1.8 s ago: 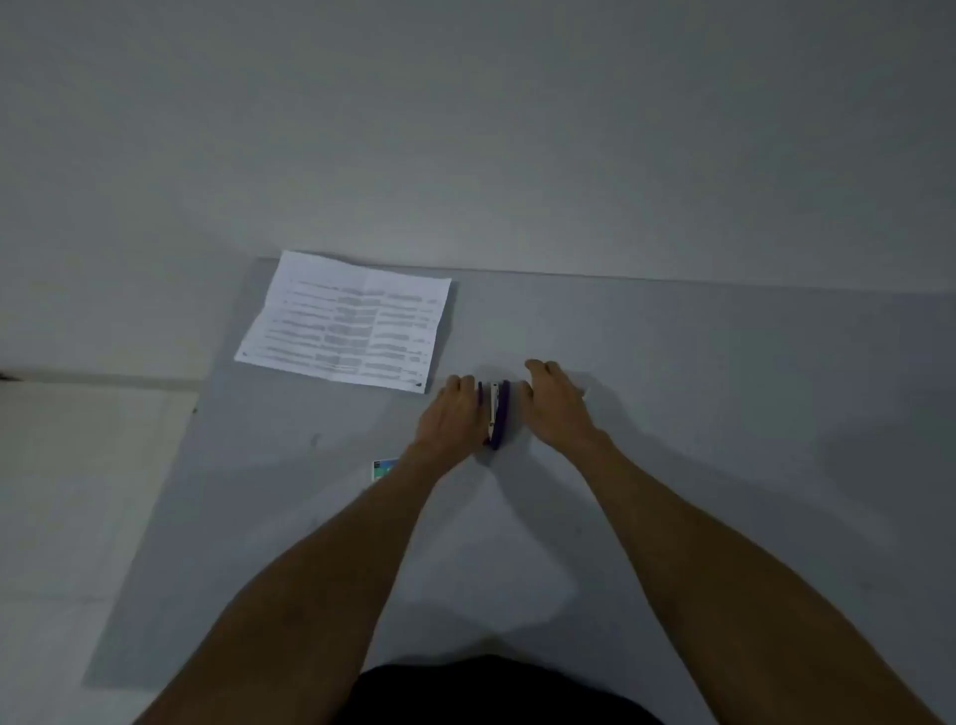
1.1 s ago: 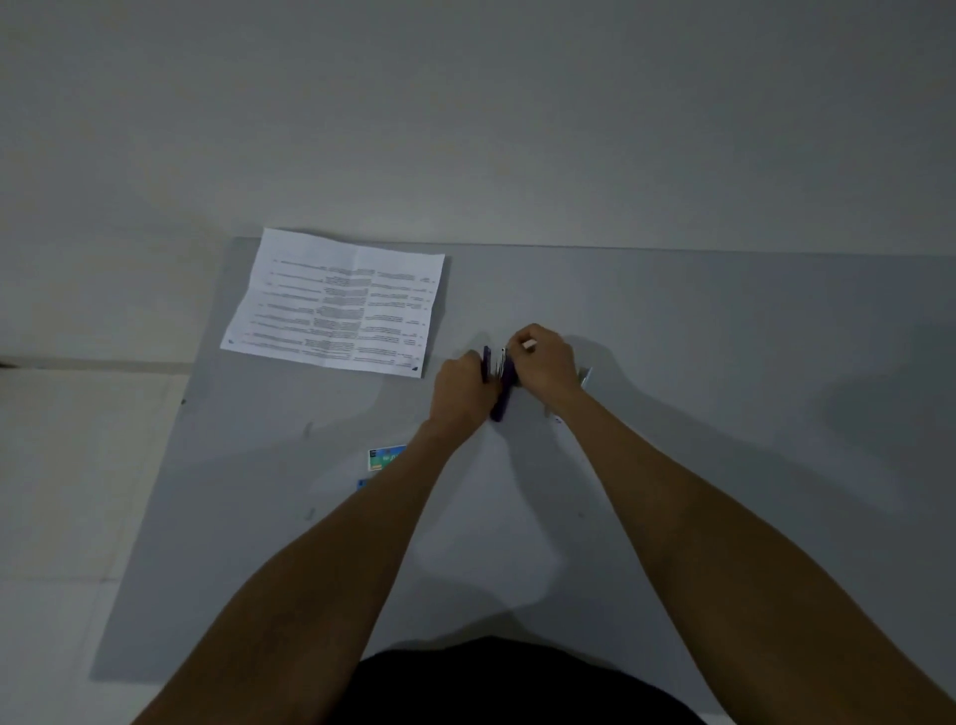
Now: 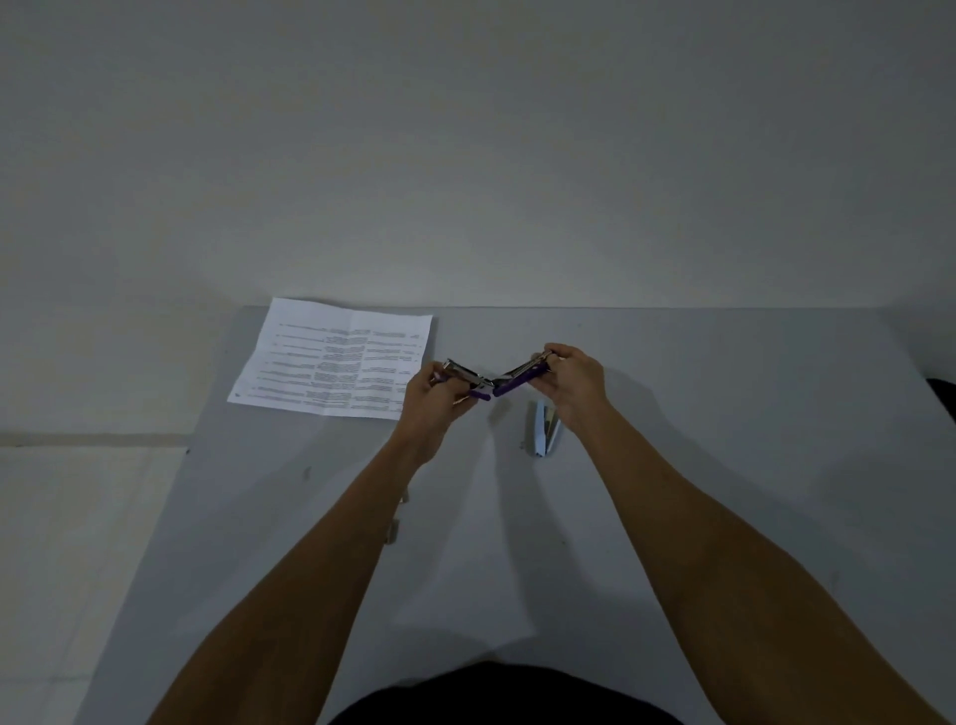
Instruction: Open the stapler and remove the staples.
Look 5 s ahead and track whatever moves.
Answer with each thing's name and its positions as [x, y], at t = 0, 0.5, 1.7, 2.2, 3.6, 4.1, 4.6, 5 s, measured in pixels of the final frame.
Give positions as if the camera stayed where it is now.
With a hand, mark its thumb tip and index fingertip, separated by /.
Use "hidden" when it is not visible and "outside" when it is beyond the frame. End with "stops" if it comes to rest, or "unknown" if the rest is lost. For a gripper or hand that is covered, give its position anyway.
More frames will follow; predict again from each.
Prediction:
purple stapler: [494, 383] [488, 406] [450, 440] [450, 468] [427, 525] [432, 539] stops
left hand: [467, 390]/[462, 376] [446, 442]/[468, 415] [455, 426]/[461, 433] [459, 462]/[454, 460] [394, 535]/[396, 525] [402, 566]/[407, 556] [411, 569]/[398, 564] [360, 551]/[365, 509]
right hand: [546, 366]/[541, 353] [543, 386]/[537, 377] [530, 471]/[520, 461] [610, 510]/[604, 507] [496, 492]/[481, 497] [501, 490]/[480, 490] [489, 496]/[466, 476] [472, 494]/[450, 464]

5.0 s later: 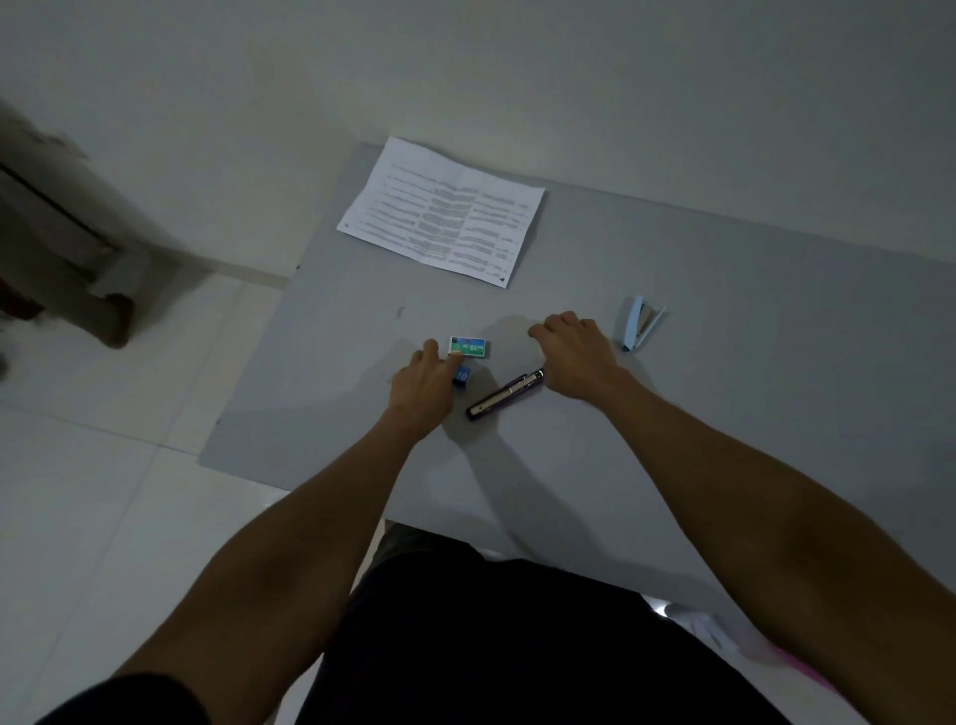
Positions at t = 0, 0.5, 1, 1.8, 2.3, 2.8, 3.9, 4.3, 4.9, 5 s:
purple stapler: [509, 393] [509, 393] [509, 393] [509, 393] [509, 393] [509, 393] [509, 393] [509, 393] [509, 393] [549, 371]
blue staple box: [460, 375] [501, 329] [524, 300] [533, 292] [528, 291] [526, 299] [480, 316] [456, 369] [470, 366] [472, 366]
left hand: [441, 387]/[451, 353] [497, 341]/[495, 318] [528, 320]/[522, 294] [525, 293]/[518, 298] [519, 292]/[513, 297] [519, 298]/[512, 303] [483, 320]/[462, 311] [460, 373]/[443, 366] [492, 353]/[483, 351] [534, 371]/[513, 366]
right hand: [555, 363]/[540, 332] [519, 327]/[519, 320] [534, 303]/[537, 301] [558, 300]/[555, 287] [562, 292]/[548, 289] [555, 299]/[555, 299] [502, 321]/[500, 322] [512, 347]/[507, 339] [558, 333]/[564, 328] [566, 331]/[573, 328]

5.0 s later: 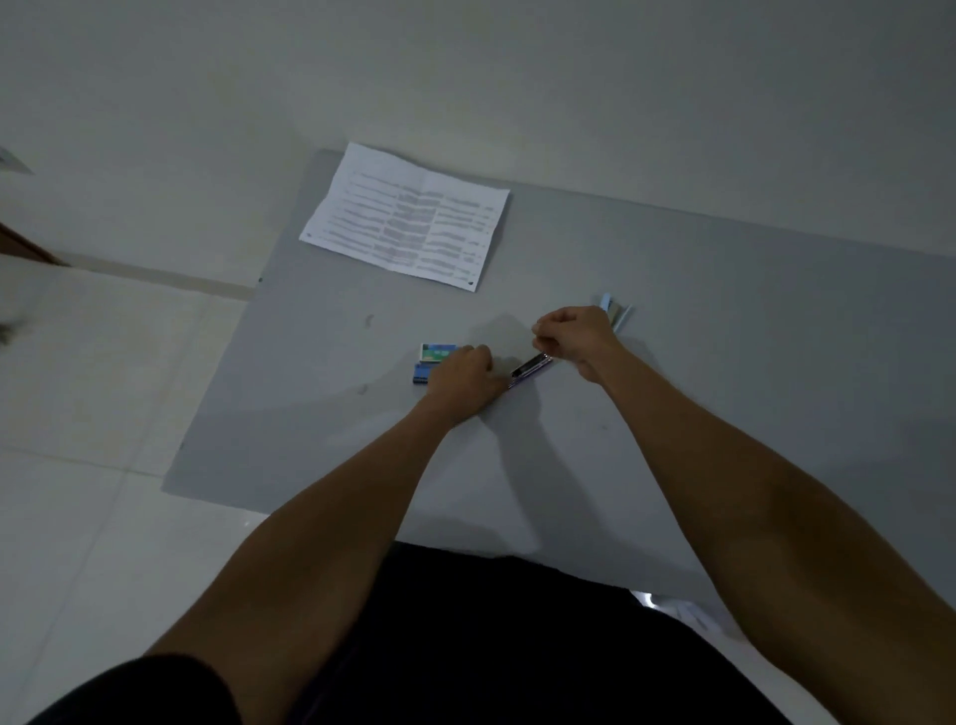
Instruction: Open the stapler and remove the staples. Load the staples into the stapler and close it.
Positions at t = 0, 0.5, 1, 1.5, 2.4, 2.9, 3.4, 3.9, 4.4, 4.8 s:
purple stapler: [518, 374] [524, 350] [534, 306] [535, 303] [543, 297] [536, 314] [537, 303] [537, 298] [536, 299] [519, 282]
left hand: [504, 374]/[484, 371] [509, 363]/[504, 352] [516, 317]/[517, 302] [521, 315]/[521, 300] [529, 315]/[526, 295] [535, 333]/[533, 321] [530, 325]/[542, 323] [555, 309]/[542, 319] [513, 287]/[512, 289] [402, 268]/[403, 271]
right hand: [533, 333]/[540, 330] [560, 326]/[562, 325] [567, 296]/[563, 293] [570, 298]/[566, 292] [575, 277]/[574, 287] [563, 290]/[563, 288] [549, 300]/[536, 301] [537, 311]/[531, 311] [534, 277]/[522, 303] [500, 285]/[500, 283]

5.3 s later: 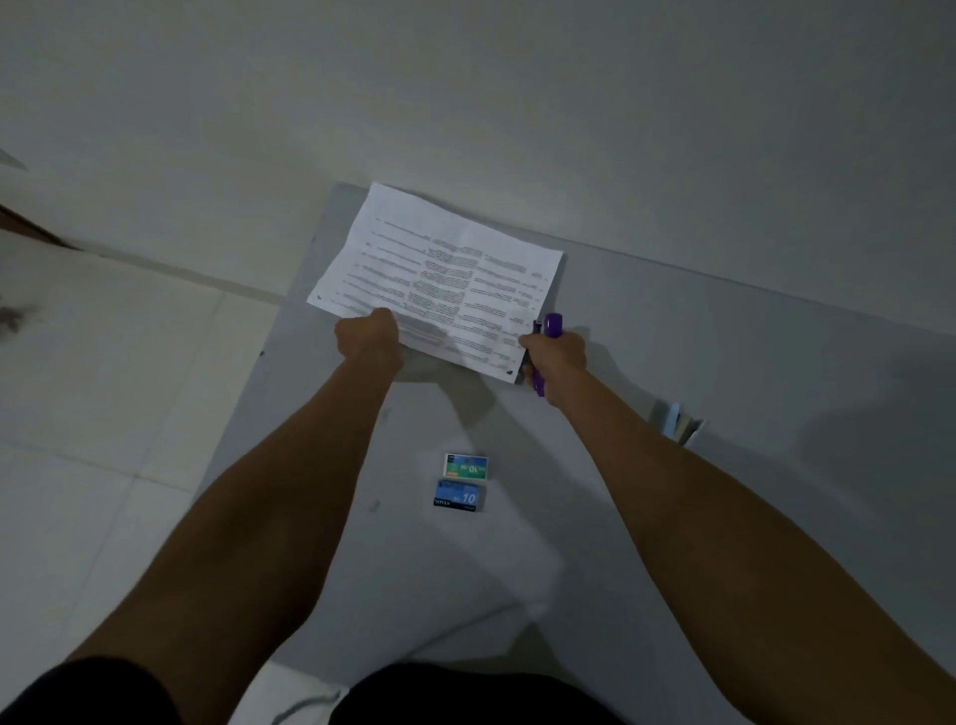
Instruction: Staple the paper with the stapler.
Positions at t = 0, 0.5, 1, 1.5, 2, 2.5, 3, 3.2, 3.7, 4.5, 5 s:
purple stapler: [547, 350] [638, 373] [758, 448] [759, 517] [746, 522] [713, 542] [693, 534] [697, 535] [704, 533] [634, 401] [606, 373]
printed sheet of paper: [439, 284] [545, 318] [627, 365] [625, 389] [627, 362] [611, 332] [624, 336] [628, 334] [625, 331] [551, 335] [535, 352]
left hand: [388, 315]/[370, 317] [498, 313]/[495, 312] [573, 405]/[598, 379] [597, 417]/[583, 409] [599, 384]/[598, 386] [601, 376]/[600, 382] [611, 388]/[609, 384] [615, 387]/[610, 382] [610, 380]/[608, 381] [522, 356]/[516, 359] [485, 395]/[462, 390]
right hand: [521, 345]/[524, 344] [590, 333]/[592, 329] [674, 363]/[675, 353] [672, 401]/[677, 387] [658, 410]/[667, 399] [691, 400]/[636, 426] [656, 403]/[624, 413] [654, 405]/[627, 415] [665, 393]/[641, 418] [601, 342]/[606, 317] [581, 367]/[582, 363]

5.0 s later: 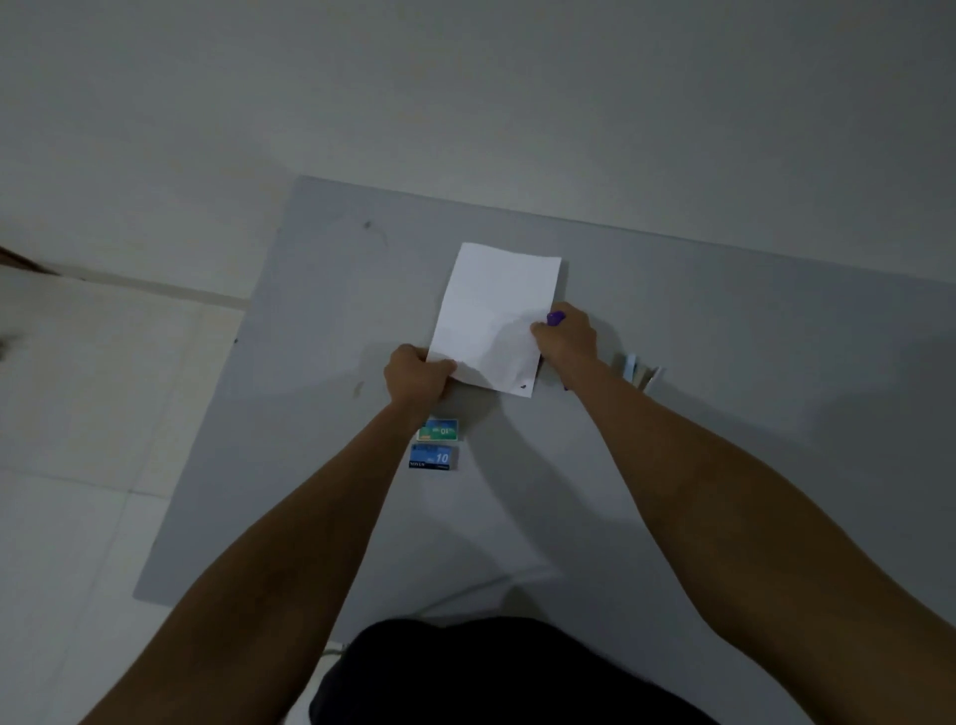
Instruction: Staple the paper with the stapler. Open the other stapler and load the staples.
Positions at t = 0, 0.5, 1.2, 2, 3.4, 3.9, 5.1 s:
purple stapler: [554, 323] [585, 361] [594, 368] stops
light blue stapler: [641, 374] [641, 374] [611, 371] [572, 367] [556, 414] [545, 404] hidden
left hand: [451, 362]/[431, 361] [453, 367]/[423, 357] [457, 366]/[420, 363] [526, 354]/[525, 373] [536, 458]/[542, 426] [563, 414]/[550, 407] [572, 399]/[529, 428]
right hand: [539, 328]/[541, 324] [581, 346]/[597, 333] [615, 357]/[627, 354] [563, 400]/[580, 359] [608, 426]/[610, 411] [583, 413]/[582, 399] [575, 416]/[569, 407]

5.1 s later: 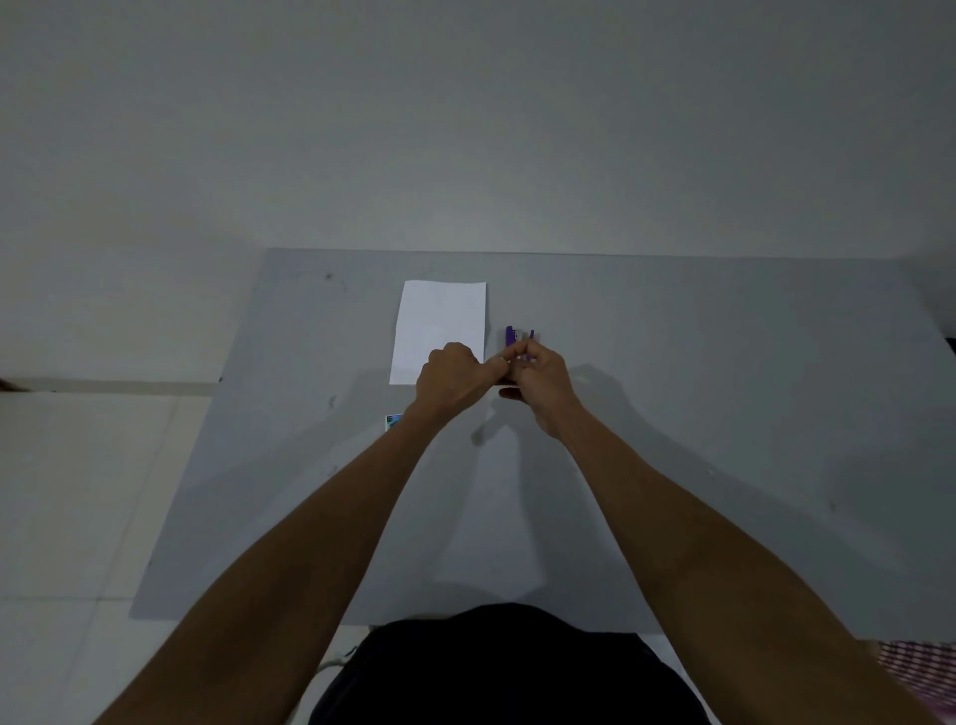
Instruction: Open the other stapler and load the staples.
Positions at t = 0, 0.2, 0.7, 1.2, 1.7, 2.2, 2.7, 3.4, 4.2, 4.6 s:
light blue stapler: hidden hidden hidden [400, 409] [397, 409] [394, 409] [391, 408] [391, 409] [424, 383] [429, 384]
left hand: [501, 358]/[470, 383] [502, 356]/[476, 386] [500, 353]/[474, 383] [493, 349]/[471, 370] [499, 352]/[477, 375] [493, 352]/[466, 378] [487, 351]/[466, 369] [492, 347]/[466, 368] [477, 366]/[460, 367] [485, 368]/[466, 369]
right hand: [507, 374]/[499, 364] [505, 372]/[500, 363] [502, 365]/[499, 360] [504, 367]/[494, 353] [508, 354]/[499, 356] [497, 358]/[493, 355] [499, 361]/[491, 357] [498, 359]/[491, 354] [490, 370]/[495, 366] [493, 376]/[506, 365]

